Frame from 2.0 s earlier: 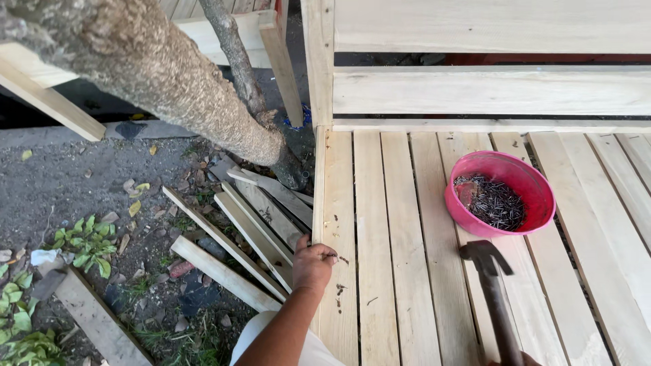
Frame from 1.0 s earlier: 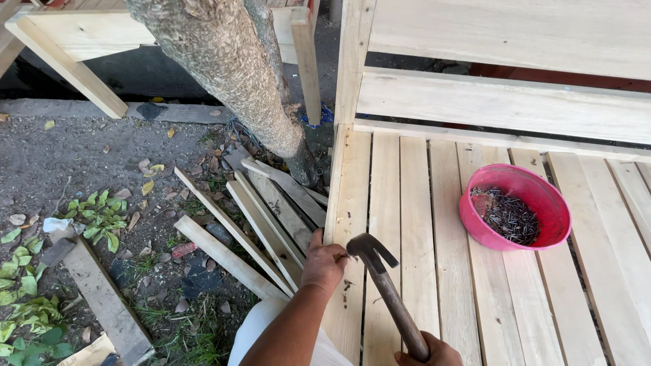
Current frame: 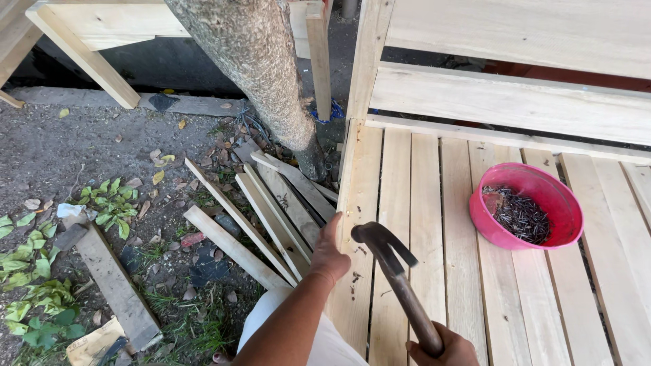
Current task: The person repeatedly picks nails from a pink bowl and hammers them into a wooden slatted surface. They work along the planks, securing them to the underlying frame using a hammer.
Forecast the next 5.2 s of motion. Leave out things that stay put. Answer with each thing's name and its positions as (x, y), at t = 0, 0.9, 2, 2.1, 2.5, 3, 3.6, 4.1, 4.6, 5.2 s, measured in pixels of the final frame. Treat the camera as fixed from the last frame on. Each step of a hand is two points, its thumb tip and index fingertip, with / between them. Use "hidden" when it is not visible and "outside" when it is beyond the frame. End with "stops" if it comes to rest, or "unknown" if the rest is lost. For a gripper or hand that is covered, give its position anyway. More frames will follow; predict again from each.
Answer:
claw hammer: (400, 284) (398, 287) (426, 286) (427, 288) (428, 289) (427, 279) (427, 277) (421, 257) (420, 267) (418, 290)
pink bowl of nails: (526, 206) (526, 206) (473, 209) (438, 201) (381, 195) (385, 190) (385, 190) (389, 174) (394, 160) (394, 160)
small metal nail: hidden hidden hidden hidden hidden hidden hidden hidden (373, 233) (376, 253)
left hand: (342, 255)/(338, 212) (325, 238)/(329, 219) (455, 236)/(437, 217) (439, 222)/(427, 206) (373, 198)/(375, 185) (385, 192)/(392, 187) (382, 191)/(385, 192) (383, 182)/(383, 170) (372, 237)/(371, 232) (377, 253)/(376, 251)
right hand: (410, 345)/(425, 333) (411, 348)/(421, 331) (446, 328)/(453, 314) (447, 329)/(453, 317) (453, 337)/(459, 326) (451, 333)/(460, 322) (453, 333)/(461, 325) (441, 310)/(447, 306) (428, 325)/(437, 331) (424, 349)/(438, 343)

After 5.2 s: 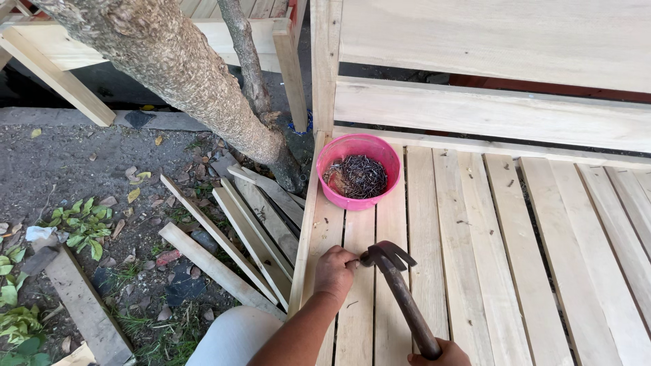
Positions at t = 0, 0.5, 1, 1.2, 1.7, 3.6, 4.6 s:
claw hammer: (402, 295) (402, 296) (402, 303) (405, 301) (396, 295) hidden (429, 262)
left hand: (356, 261)/(356, 259) (357, 271)/(359, 267) (359, 273)/(357, 271) (353, 274)/(356, 267) (341, 273)/(344, 274) (359, 200)/(366, 193) (375, 192)/(375, 191)

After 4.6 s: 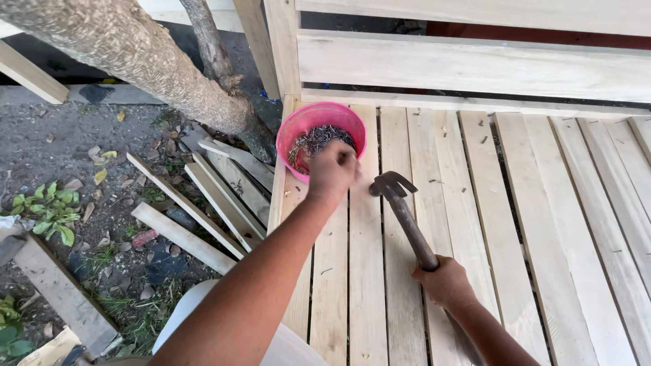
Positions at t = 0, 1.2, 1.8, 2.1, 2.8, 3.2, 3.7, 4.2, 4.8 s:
claw hammer: (409, 226) (402, 257) (407, 270) (415, 269) (417, 276) (420, 271) (442, 223) (434, 211) (435, 212)
pink bowl of nails: (320, 141) (320, 141) (320, 141) (320, 141) (321, 141) (320, 162) stops
left hand: (352, 159)/(352, 158) (360, 234)/(361, 231) (360, 239)/(362, 237) (360, 231)/(361, 224) (337, 183)/(339, 178) (330, 182)/(334, 174) (330, 195)/(331, 181) (344, 191)/(344, 190) (355, 165)/(361, 158)
right hand: (413, 272)/(421, 271) (405, 307)/(419, 304) (411, 325)/(427, 320) (420, 322)/(435, 316) (425, 321)/(435, 307) (425, 324)/(436, 311) (447, 269)/(460, 265) (436, 249)/(449, 244) (432, 246)/(442, 244)

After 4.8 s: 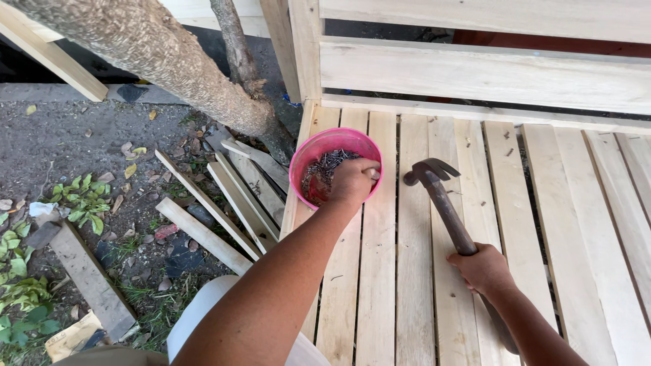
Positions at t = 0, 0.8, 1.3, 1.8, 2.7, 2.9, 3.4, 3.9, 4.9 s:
claw hammer: (454, 224) (449, 240) (446, 243) (450, 275) (453, 291) (468, 285) (462, 284) (456, 248) (456, 245)
small metal nail: (374, 174) (408, 234) (417, 246) (412, 246) hidden hidden hidden hidden hidden
left hand: (373, 171)/(379, 165) (406, 237)/(410, 236) (405, 249)/(414, 245) (406, 248)/(414, 236) (404, 247)/(410, 221) (398, 250)/(413, 219) (395, 248)/(398, 247) (404, 255)/(403, 246) (396, 222)/(399, 221)
right hand: (449, 259)/(460, 258) (447, 286)/(455, 292) (444, 287)/(450, 294) (444, 329)/(458, 339) (457, 350)/(474, 355) (462, 347)/(477, 358) (457, 338)/(472, 348) (462, 293)/(476, 293) (462, 290)/(475, 289)

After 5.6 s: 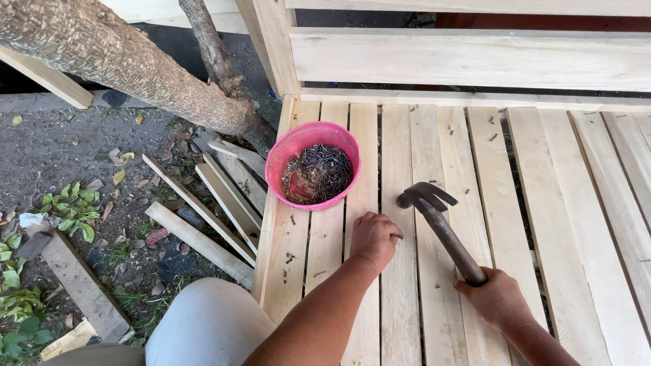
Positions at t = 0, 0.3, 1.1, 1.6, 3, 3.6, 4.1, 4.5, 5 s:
claw hammer: (450, 240) (448, 239) (440, 250) (461, 279) (463, 265) (450, 264) (480, 245) stops
left hand: (397, 239)/(400, 239) (398, 238)/(401, 239) (400, 244)/(404, 242) (398, 244)/(400, 243) (334, 196)/(332, 197) (318, 192)/(320, 174) (326, 196)/(326, 182) (339, 183)/(339, 178) (319, 180)/(326, 164)
right hand: (455, 285)/(470, 285) (455, 285)/(469, 283) (444, 303)/(458, 301) (462, 330)/(480, 323) (456, 311)/(474, 317) (458, 302)/(475, 303) (478, 281)/(496, 287) stops

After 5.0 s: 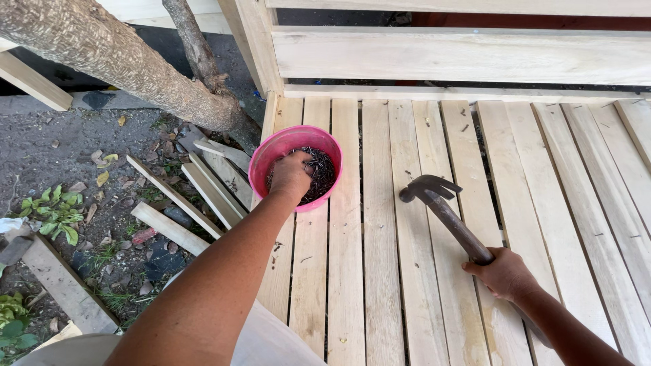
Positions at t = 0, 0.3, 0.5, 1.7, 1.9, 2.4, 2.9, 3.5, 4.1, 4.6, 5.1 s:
claw hammer: (461, 234) (454, 229) (455, 230) (451, 231) (449, 230) (446, 232) (446, 245) (439, 249) (436, 261) (430, 268) (433, 268)
small metal nail: hidden hidden hidden (408, 226) (405, 223) (408, 227) (407, 234) (405, 243) (391, 252) (385, 247) (388, 239)
left hand: (305, 176)/(312, 159) (306, 178)/(310, 166) (308, 179)/(309, 174) (407, 226)/(410, 226) (405, 224)/(407, 225) (407, 229)/(406, 229) (404, 236)/(403, 235) (402, 244)/(402, 243) (396, 256)/(395, 253) (387, 250)/(388, 249) (389, 244)/(394, 243)
right hand: (462, 268)/(476, 269) (461, 269)/(476, 274) (462, 269)/(476, 274) (457, 270)/(470, 274) (456, 270)/(469, 273) (454, 273)/(467, 275) (455, 276)/(463, 274) (448, 269)/(455, 271) (441, 280)/(448, 287) (440, 288)/(448, 297) (443, 287)/(447, 297)

